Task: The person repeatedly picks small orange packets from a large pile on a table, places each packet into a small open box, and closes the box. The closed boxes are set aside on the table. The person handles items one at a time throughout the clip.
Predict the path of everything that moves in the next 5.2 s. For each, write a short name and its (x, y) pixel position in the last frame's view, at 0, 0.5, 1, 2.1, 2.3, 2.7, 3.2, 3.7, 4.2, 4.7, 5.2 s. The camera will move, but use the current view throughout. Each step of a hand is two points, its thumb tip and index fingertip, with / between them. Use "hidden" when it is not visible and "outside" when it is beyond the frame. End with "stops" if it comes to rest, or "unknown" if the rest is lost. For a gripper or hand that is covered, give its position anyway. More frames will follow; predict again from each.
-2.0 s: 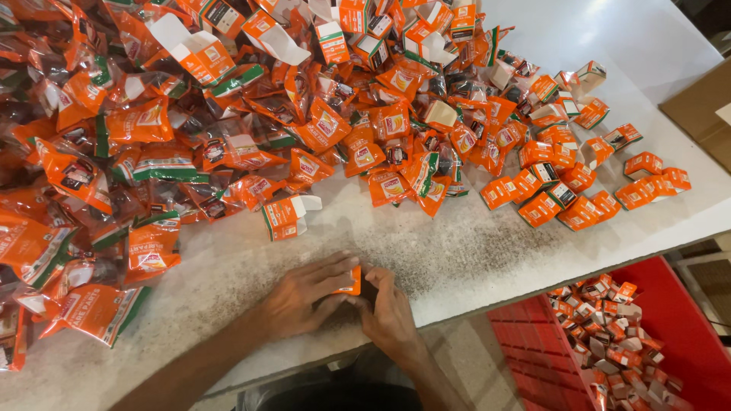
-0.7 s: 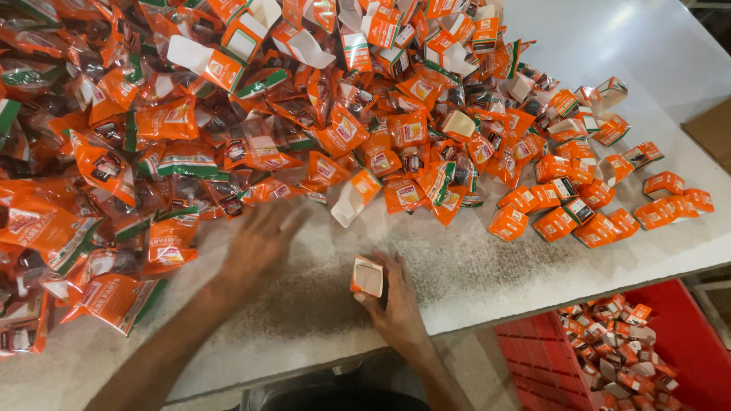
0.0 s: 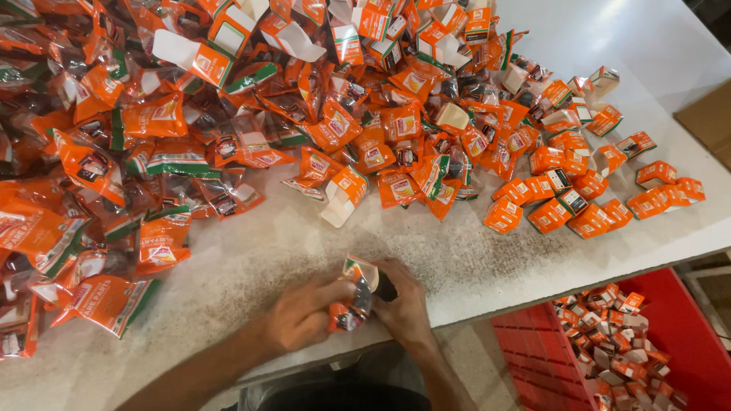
small orange carton: (363, 280) (367, 274) (362, 272) (362, 283) (365, 283) (371, 285) (487, 230) (503, 224) stops
small orange carton: (345, 192) (345, 192) (345, 192) (345, 192) (345, 192) (345, 192) (349, 183) (375, 259) (377, 271) stops
orange plastic packet: (347, 306) (364, 282) (357, 275) hidden hidden hidden hidden hidden hidden hidden hidden
orange plastic packet: (318, 167) (318, 167) (318, 167) (318, 167) (318, 167) (318, 167) (318, 167) (323, 162) (311, 199) (369, 280) (377, 269)
left hand: (345, 311)/(343, 291) (349, 289)/(364, 269) (355, 273)/(353, 251) (357, 294)/(366, 269) (356, 292)/(362, 273) (342, 299)/(360, 286) (358, 208)/(338, 170) (332, 196)/(336, 174) (303, 211)/(310, 197) (354, 285)/(366, 267) (367, 271)/(369, 255)
right hand: (361, 296)/(369, 263) (363, 298)/(376, 265) (355, 298)/(381, 264) (364, 291)/(369, 273) (361, 291)/(379, 273) (364, 293)/(377, 269) (408, 262)/(457, 233) (371, 271)/(385, 242) (368, 289)/(382, 257) (376, 289)/(382, 262) (364, 288)/(377, 259)

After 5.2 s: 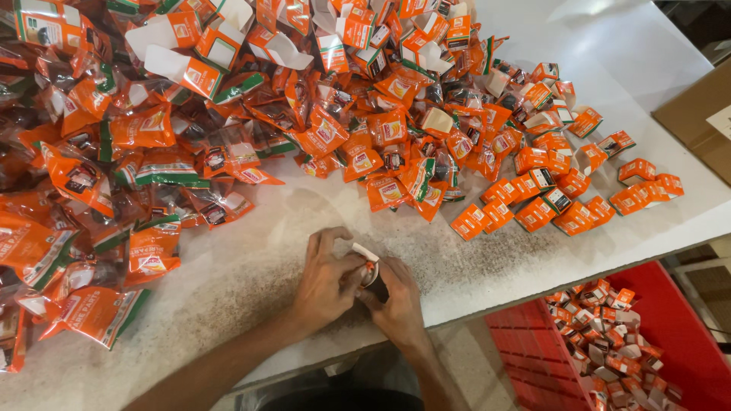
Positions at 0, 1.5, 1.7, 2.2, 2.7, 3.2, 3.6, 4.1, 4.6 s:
small orange carton: (369, 271) (361, 273) (363, 273) (436, 233) (457, 210) stops
small orange carton: (436, 123) (436, 123) (436, 123) (436, 123) (399, 193) (361, 263) (357, 264) (363, 253) (360, 257)
orange plastic packet: (323, 134) (323, 134) (323, 134) (323, 134) (323, 134) (322, 123) (314, 180) (356, 268) (358, 265)
left hand: (358, 274)/(359, 258) (350, 285)/(362, 269) (349, 291)/(353, 278) (355, 242)/(360, 228) (443, 138)/(443, 125) (344, 154)/(327, 119) (309, 196)/(311, 177) (343, 280)/(360, 256) (355, 264)/(354, 242)
right hand: (356, 291)/(367, 262) (360, 286)/(383, 266) (359, 287)/(382, 264) (429, 249)/(449, 217) (425, 246)/(465, 223) (348, 281)/(368, 246) (350, 283)/(368, 250) (364, 280)/(368, 252) (352, 279)/(366, 250)

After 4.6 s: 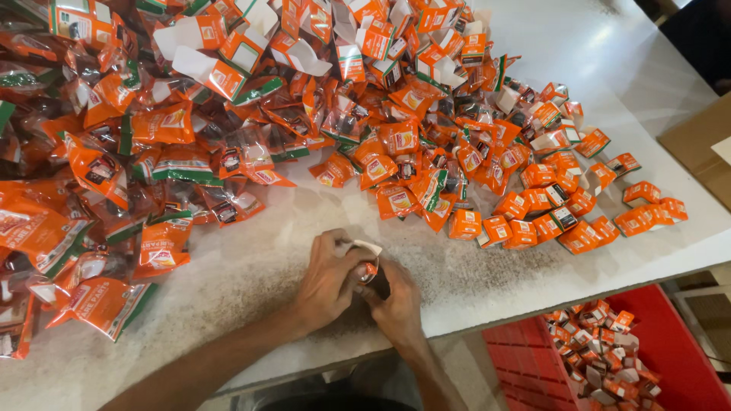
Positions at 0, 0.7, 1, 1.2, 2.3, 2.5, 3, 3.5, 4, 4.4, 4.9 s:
small orange carton: (367, 264) (360, 268) (359, 268) (362, 268) (407, 245) (439, 239) stops
small orange carton: (224, 79) (224, 79) (224, 79) (224, 79) (224, 79) (216, 73) (355, 268) (344, 280) (351, 280) stops
orange plastic packet: (231, 207) (231, 207) (231, 207) (231, 207) (231, 207) (231, 207) (231, 207) (257, 212) (335, 281) (349, 287) (351, 284)
left hand: (361, 270)/(362, 248) (354, 270)/(361, 260) (356, 261)/(357, 260) (357, 265)/(364, 248) (333, 240)/(343, 218) (223, 80)/(202, 54) (324, 288)/(346, 268) (275, 241)/(270, 207) (322, 287)/(323, 277) (338, 299)/(353, 274) (347, 290)/(351, 278)
right hand: (357, 286)/(372, 257) (362, 287)/(365, 258) (359, 287)/(363, 263) (359, 285)/(365, 267) (389, 263)/(417, 227) (395, 260)/(440, 233) (353, 284)/(360, 252) (344, 300)/(350, 263) stops

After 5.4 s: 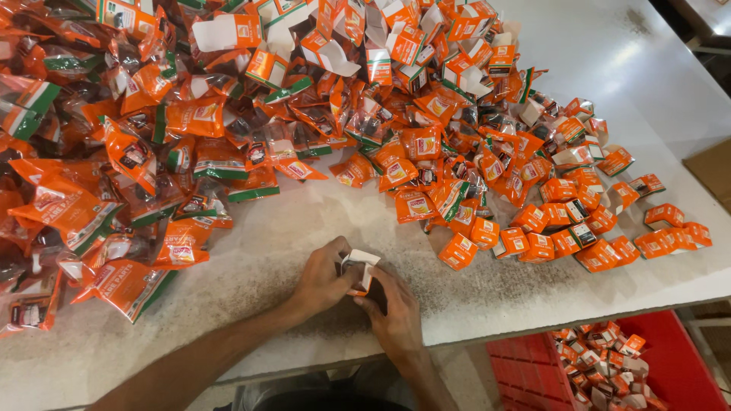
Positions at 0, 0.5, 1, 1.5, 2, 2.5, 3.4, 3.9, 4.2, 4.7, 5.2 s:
small orange carton: (457, 251) (457, 251) (457, 251) (457, 251) (457, 251) (480, 245) hidden hidden hidden hidden hidden
left hand: (361, 267)/(352, 262) (357, 276)/(353, 268) (354, 271)/(365, 263) (346, 298)/(357, 283) (338, 318)/(349, 294) (332, 297)/(327, 260) (362, 306)/(361, 265) (353, 301)/(351, 256) (354, 258)/(360, 212) (281, 227)/(281, 198) (342, 285)/(349, 265)
right hand: (356, 299)/(374, 269) (362, 298)/(365, 271) (359, 298)/(369, 273) (359, 301)/(380, 278) (345, 314)/(360, 266) (463, 257)/(492, 228) outside (355, 63)/(367, 29) (357, 124)/(354, 77) (328, 179)/(336, 127) (340, 302)/(361, 250)

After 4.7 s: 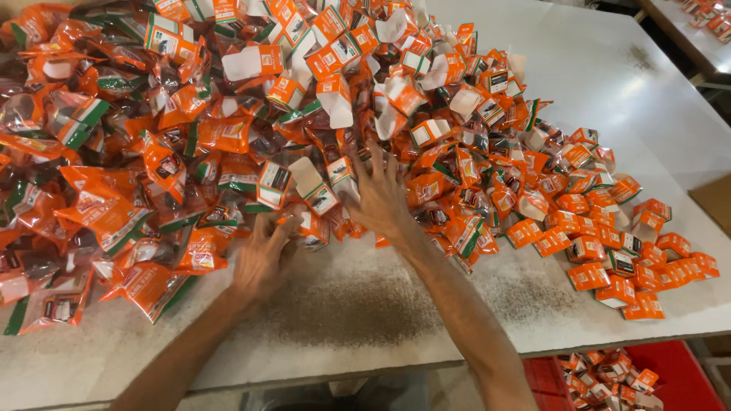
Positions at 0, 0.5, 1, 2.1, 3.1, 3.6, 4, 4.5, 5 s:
small orange carton: hidden (357, 298) (392, 303) (392, 293) (383, 302) (380, 299) (386, 300) (388, 307) (424, 295)
left hand: (296, 239)/(298, 212) (351, 297)/(359, 277) (394, 232)/(399, 206) (373, 322)/(375, 309) (377, 306)/(378, 294) (379, 298)/(386, 290) (373, 299)/(388, 280) (372, 321)/(379, 310) (336, 273)/(331, 251)
right hand: (341, 196)/(351, 148) (349, 314)/(370, 264) (376, 320)/(397, 293) (375, 323)/(393, 294) (371, 325)/(402, 293) (374, 321)/(391, 291) (375, 322)/(384, 296) (374, 324)/(400, 305) (410, 308)/(439, 281)

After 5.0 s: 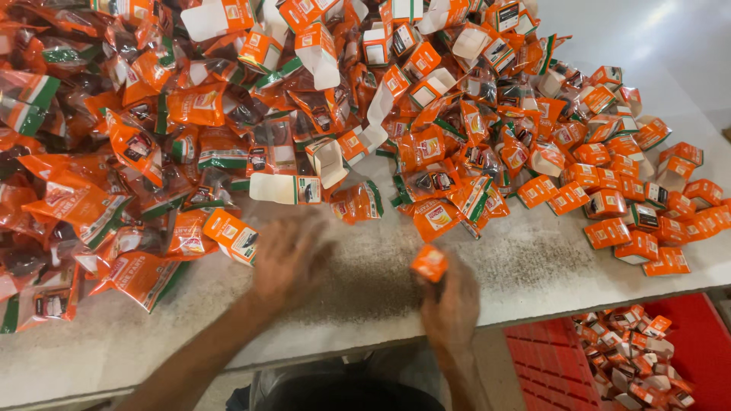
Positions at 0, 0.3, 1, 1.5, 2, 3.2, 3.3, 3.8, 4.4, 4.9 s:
small orange carton: (429, 264) (543, 261) stops
small orange carton: (303, 190) (307, 188) (384, 284) (377, 267) (374, 274) (372, 280) (370, 281) (374, 282) (434, 259) (508, 257)
small orange carton: (232, 236) (232, 236) (232, 236) (232, 236) (232, 236) (232, 236) (232, 236) (232, 236) (226, 231) (325, 285)
orange plastic packet: (356, 203) (356, 203) (358, 208) (369, 283) (370, 279) hidden hidden hidden hidden hidden
left hand: (334, 246)/(327, 224) (299, 210)/(294, 206) (360, 222)/(368, 200) (355, 296)/(367, 277) (367, 281)/(360, 262) (364, 274)/(376, 263) (365, 290)/(377, 273) (361, 297)/(366, 288) (285, 275)/(298, 243) (324, 290)/(308, 251)
right hand: (416, 275)/(445, 247) (398, 290)/(444, 252) (381, 302)/(388, 268) (377, 295)/(377, 263) (365, 298)/(371, 262) (375, 298)/(375, 275) (376, 297)/(379, 279) (374, 295)/(391, 274) (421, 272)/(450, 242) (335, 304)/(346, 257)

